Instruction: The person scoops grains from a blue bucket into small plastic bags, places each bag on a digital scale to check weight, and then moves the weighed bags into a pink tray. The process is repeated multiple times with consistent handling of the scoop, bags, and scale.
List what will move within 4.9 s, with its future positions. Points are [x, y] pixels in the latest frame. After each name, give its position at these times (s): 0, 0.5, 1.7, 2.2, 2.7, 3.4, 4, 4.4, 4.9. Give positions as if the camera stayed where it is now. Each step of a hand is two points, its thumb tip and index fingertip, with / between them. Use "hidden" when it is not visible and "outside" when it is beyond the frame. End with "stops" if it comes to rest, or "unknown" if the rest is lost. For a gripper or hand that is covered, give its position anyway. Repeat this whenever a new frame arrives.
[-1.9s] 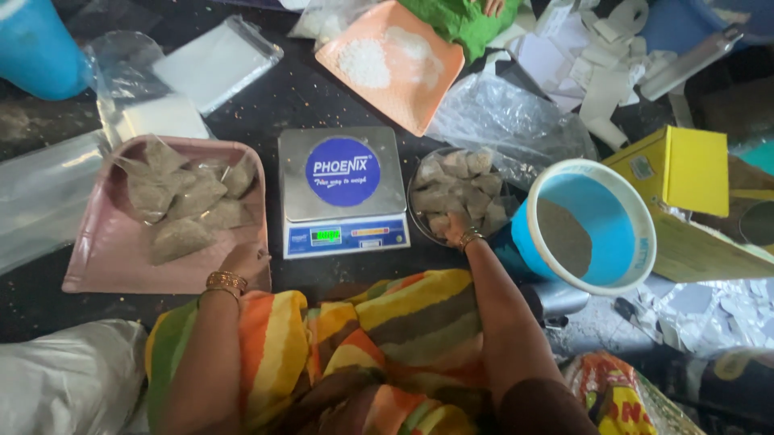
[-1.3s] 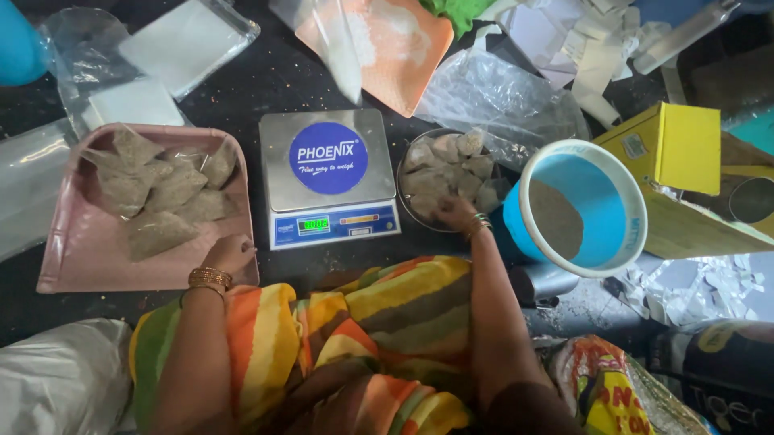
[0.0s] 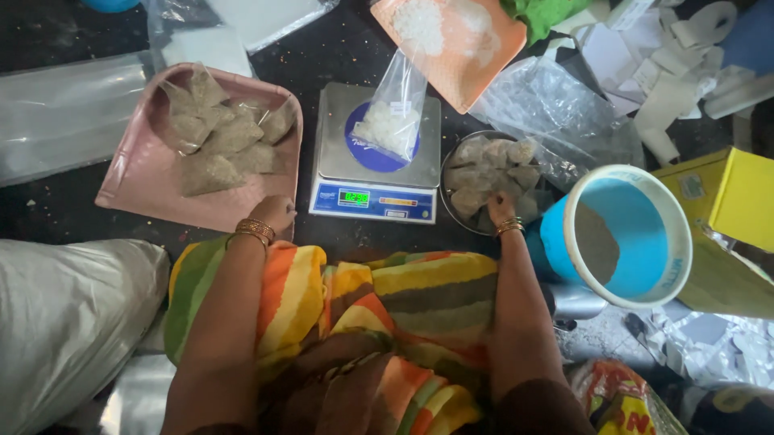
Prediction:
clear bag of white crystals: [389, 118] [389, 118] [389, 118] [395, 135] [380, 150] [369, 135] [365, 138] [347, 141] [375, 144]
small clear plastic bag with label: hidden hidden hidden outside outside outside [539, 14] [458, 62] [264, 246]
left hand: [305, 211]/[300, 208] [302, 211]/[295, 208] [353, 200]/[351, 193] [355, 196]/[353, 189] [350, 194]/[348, 179] [364, 166]/[365, 150] [513, 64]/[519, 54] [408, 96]/[408, 77] [229, 249]/[230, 242]
right hand: [481, 179]/[488, 184] [490, 208]/[492, 205] [415, 51]/[444, 15] [431, 100]/[435, 110] [399, 179]/[404, 148] [364, 165]/[374, 143] [362, 163]/[366, 146] [378, 145]/[380, 141] [409, 170]/[411, 168]

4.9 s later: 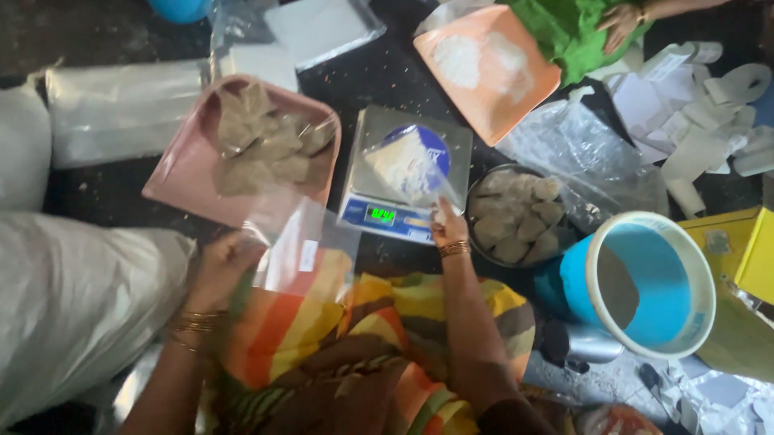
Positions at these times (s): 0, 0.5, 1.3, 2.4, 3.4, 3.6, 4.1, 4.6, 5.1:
small clear plastic bag with label: [305, 251] [198, 302] [196, 351] [358, 355] [355, 265] [363, 270] [361, 267] stops
left hand: [262, 250]/[263, 243] [298, 295]/[270, 256] [276, 381]/[278, 333] [337, 385]/[354, 377] [351, 250]/[358, 239] [359, 258]/[370, 238] [356, 279]/[372, 253] [361, 273]/[370, 244] [350, 254]/[361, 230]
right hand: [438, 194]/[440, 192] [458, 230]/[453, 229] [449, 190]/[449, 190] [489, 214]/[485, 214] [421, 253]/[414, 252] [384, 269]/[374, 269] [386, 266]/[375, 256] [415, 272]/[411, 271] [463, 212]/[466, 199]

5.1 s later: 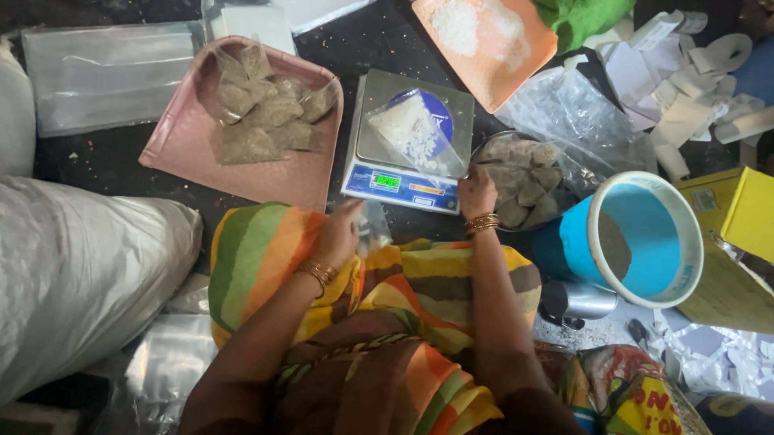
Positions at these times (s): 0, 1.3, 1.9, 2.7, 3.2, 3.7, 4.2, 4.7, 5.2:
clear bag of white crystals: [411, 132] [411, 132] [411, 133] [427, 150] [409, 35] outside stops
clear bag of white crystals: hidden hidden hidden hidden hidden hidden outside [459, 68] [442, 140]
small clear plastic bag with label: [370, 226] [351, 181] [365, 200] [349, 214] stops
left hand: [356, 220]/[366, 195] [333, 176]/[336, 157] [345, 187]/[357, 177] [335, 135]/[343, 132] [346, 149]/[353, 146] [348, 157]/[353, 153] [341, 146]/[348, 143] [337, 143]/[342, 139] [329, 144]/[333, 142]
right hand: [465, 176]/[467, 164] [363, 236]/[371, 227] [454, 185]/[460, 171] [447, 132]/[439, 137] outside/[431, 4] [455, 25]/[450, 22] [478, 21]/[489, 10] [459, 44]/[468, 46] [434, 182]/[442, 188]

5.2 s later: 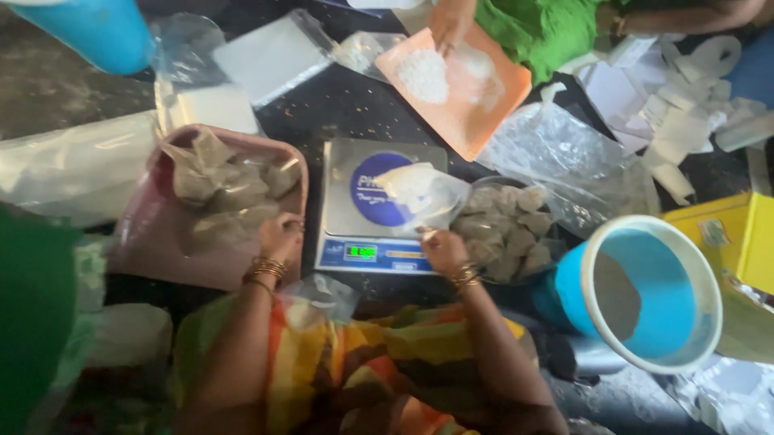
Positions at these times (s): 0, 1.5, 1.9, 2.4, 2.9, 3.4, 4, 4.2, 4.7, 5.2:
clear bag of white crystals: [421, 193] [408, 203] [406, 200] [407, 194] [412, 197] stops
small clear plastic bag with label: [319, 301] [319, 301] [319, 301] [319, 301] [319, 301] [329, 289] [367, 303] [369, 305] [360, 294] [361, 282]
left hand: [300, 217]/[305, 214] [280, 224]/[287, 218] [283, 222]/[292, 216] [277, 226]/[285, 221] [293, 295]/[292, 287] [305, 284]/[318, 259] [354, 306]/[361, 277] [355, 308]/[362, 280] [342, 289]/[355, 267] [342, 248]/[353, 243]
right hand: [418, 239]/[428, 243] [416, 255]/[401, 227] [398, 220]/[411, 202] [405, 211]/[405, 207] [428, 218]/[431, 206] [439, 278]/[436, 268] [378, 305]/[382, 287] [386, 302]/[386, 293] [411, 282]/[427, 254] [421, 222]/[416, 219]

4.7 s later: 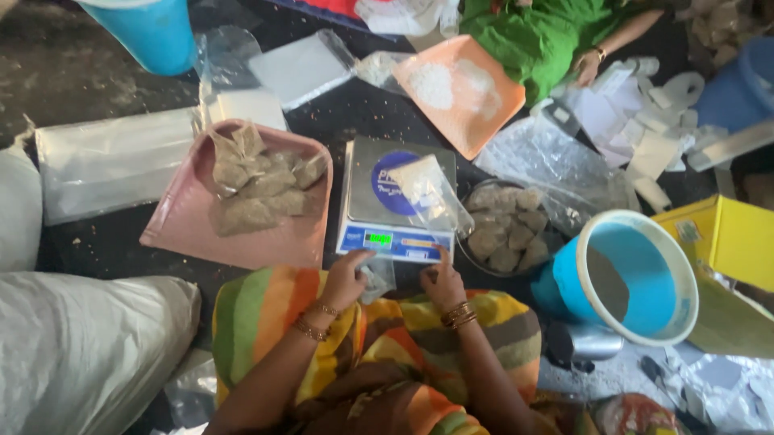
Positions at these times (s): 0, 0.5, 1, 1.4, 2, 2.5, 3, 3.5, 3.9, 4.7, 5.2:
clear bag of white crystals: [428, 191] [426, 190] [418, 205] [368, 66] [368, 48] [368, 48] [368, 48] [368, 48] hidden hidden hidden
small clear plastic bag with label: [377, 277] [378, 268] [390, 276] [398, 282] [395, 279] [393, 292] [380, 305] [381, 307] [373, 288] [432, 146] [500, 92]
left hand: [361, 272]/[373, 252] [361, 235]/[370, 232] [376, 255]/[381, 248] [383, 268]/[382, 269] [374, 265]/[384, 257] [376, 285]/[380, 279] [372, 314]/[381, 305] [367, 320]/[381, 308] [353, 275]/[365, 258] [455, 106]/[460, 85] [446, 160]/[455, 150]
right hand: [422, 270]/[437, 243] [432, 214]/[428, 212] [440, 162]/[434, 169] [395, 40]/[391, 45] [429, 131]/[423, 134] [438, 141]/[436, 136] [415, 119]/[414, 96] [446, 106]/[447, 96] [471, 167]/[467, 163] [432, 250]/[430, 248] [424, 250]/[420, 246]

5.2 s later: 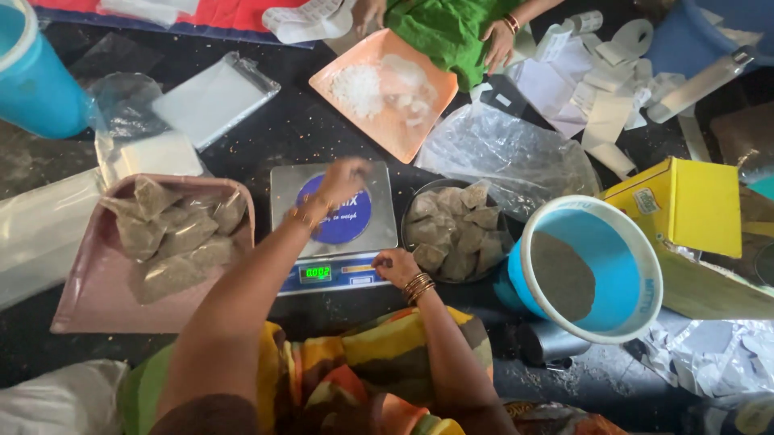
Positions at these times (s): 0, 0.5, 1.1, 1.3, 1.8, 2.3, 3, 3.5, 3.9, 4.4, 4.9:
small packet of brown grains: hidden hidden [458, 268] [458, 268] [458, 268] [458, 268] [458, 265] [460, 253] [461, 252] [458, 256] [455, 258]
left hand: [369, 172]/[378, 159] [324, 336]/[336, 332] [319, 354]/[329, 332] [317, 351]/[328, 341] [319, 364]/[323, 350] [313, 365]/[315, 358] [315, 365]/[316, 359] [392, 316]/[399, 308] [441, 280]/[441, 264] [438, 269]/[438, 256] [440, 262]/[436, 261]
right hand: [374, 267]/[369, 264] [384, 264]/[375, 255] [333, 347]/[325, 329] [320, 366]/[315, 353] outside unknown

